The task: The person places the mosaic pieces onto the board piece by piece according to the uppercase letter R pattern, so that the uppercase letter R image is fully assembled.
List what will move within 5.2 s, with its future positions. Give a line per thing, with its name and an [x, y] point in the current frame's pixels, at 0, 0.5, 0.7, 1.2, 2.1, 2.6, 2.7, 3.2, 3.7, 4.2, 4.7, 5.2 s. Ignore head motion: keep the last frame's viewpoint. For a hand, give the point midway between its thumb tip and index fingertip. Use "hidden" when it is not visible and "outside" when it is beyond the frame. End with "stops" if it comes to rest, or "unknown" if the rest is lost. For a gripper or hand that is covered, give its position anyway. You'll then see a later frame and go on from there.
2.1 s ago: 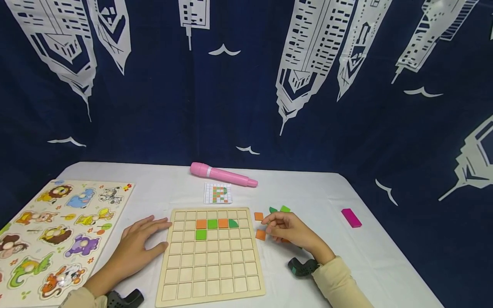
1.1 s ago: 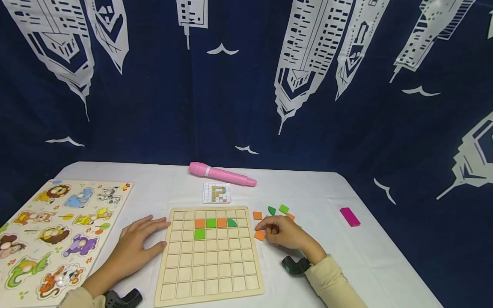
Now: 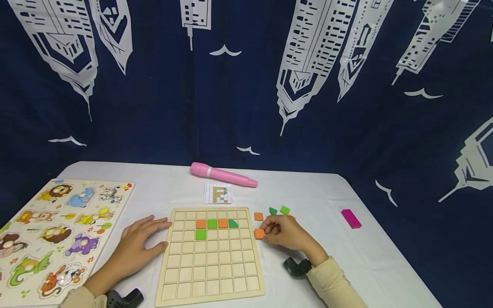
orange square tile: [260, 234] [242, 231] [233, 232] [216, 235] [200, 245] stops
right hand: [268, 236] [251, 233] [242, 232] [226, 236] [208, 246] [210, 247] [210, 247] [228, 237] [259, 229] [273, 225] [282, 231] [275, 234]

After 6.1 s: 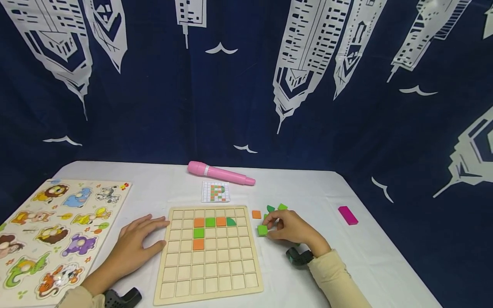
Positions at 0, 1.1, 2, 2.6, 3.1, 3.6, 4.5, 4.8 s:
light green square tile: [262, 230] [218, 237] [210, 243] stops
right hand: [272, 231] [228, 237] [220, 244] [221, 244] [249, 232] [274, 229] [287, 231] [289, 235]

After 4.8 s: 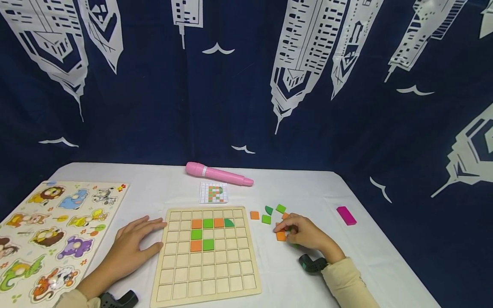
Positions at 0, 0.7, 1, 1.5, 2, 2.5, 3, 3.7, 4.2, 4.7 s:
orange square tile: [281, 236] [275, 233] [270, 230] [251, 234] [232, 239] [224, 243] stops
right hand: [287, 236] [284, 236] [279, 234] [260, 236] [241, 239] [233, 244] [230, 245] [250, 217] [273, 205] [274, 209]

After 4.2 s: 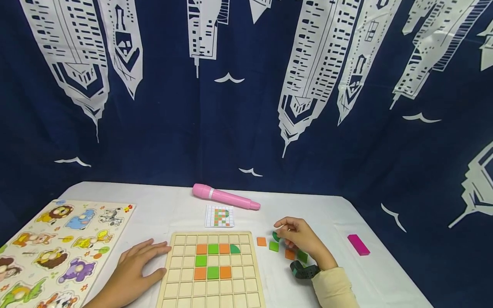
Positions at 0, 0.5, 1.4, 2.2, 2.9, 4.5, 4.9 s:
dark green quarter-circle tile: [276, 236] [275, 236] [275, 236] [265, 237] [254, 242] [235, 270] [235, 271]
right hand: [280, 231] [281, 236] [280, 238] [274, 236] [264, 242] [244, 267] [245, 269]

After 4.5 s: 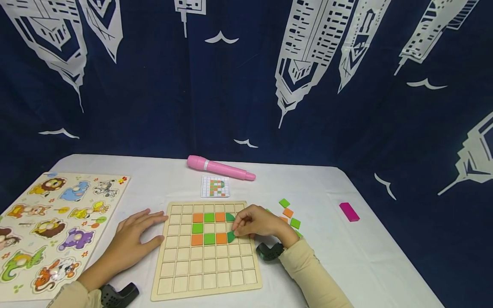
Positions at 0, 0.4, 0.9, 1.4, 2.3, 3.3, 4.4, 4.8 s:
light green square tile: [268, 214] [268, 214] [268, 214] [268, 214] [267, 214] [262, 210] [233, 225] [231, 226]
right hand: [240, 234] [241, 235] [246, 221] [270, 205] [276, 214] [271, 212] [241, 226] [241, 227]

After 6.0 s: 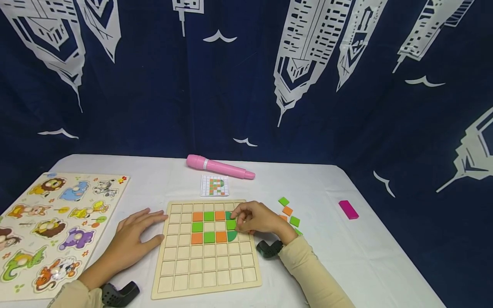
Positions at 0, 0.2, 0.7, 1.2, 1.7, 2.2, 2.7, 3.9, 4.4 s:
light green square tile: [298, 232] [298, 232] [298, 232] [298, 232] [298, 232] [296, 234] [291, 228] [229, 236] [212, 243]
right hand: [240, 225] [241, 224] [266, 217] [293, 218] [305, 228] [305, 234] [301, 230] [241, 237] [223, 243]

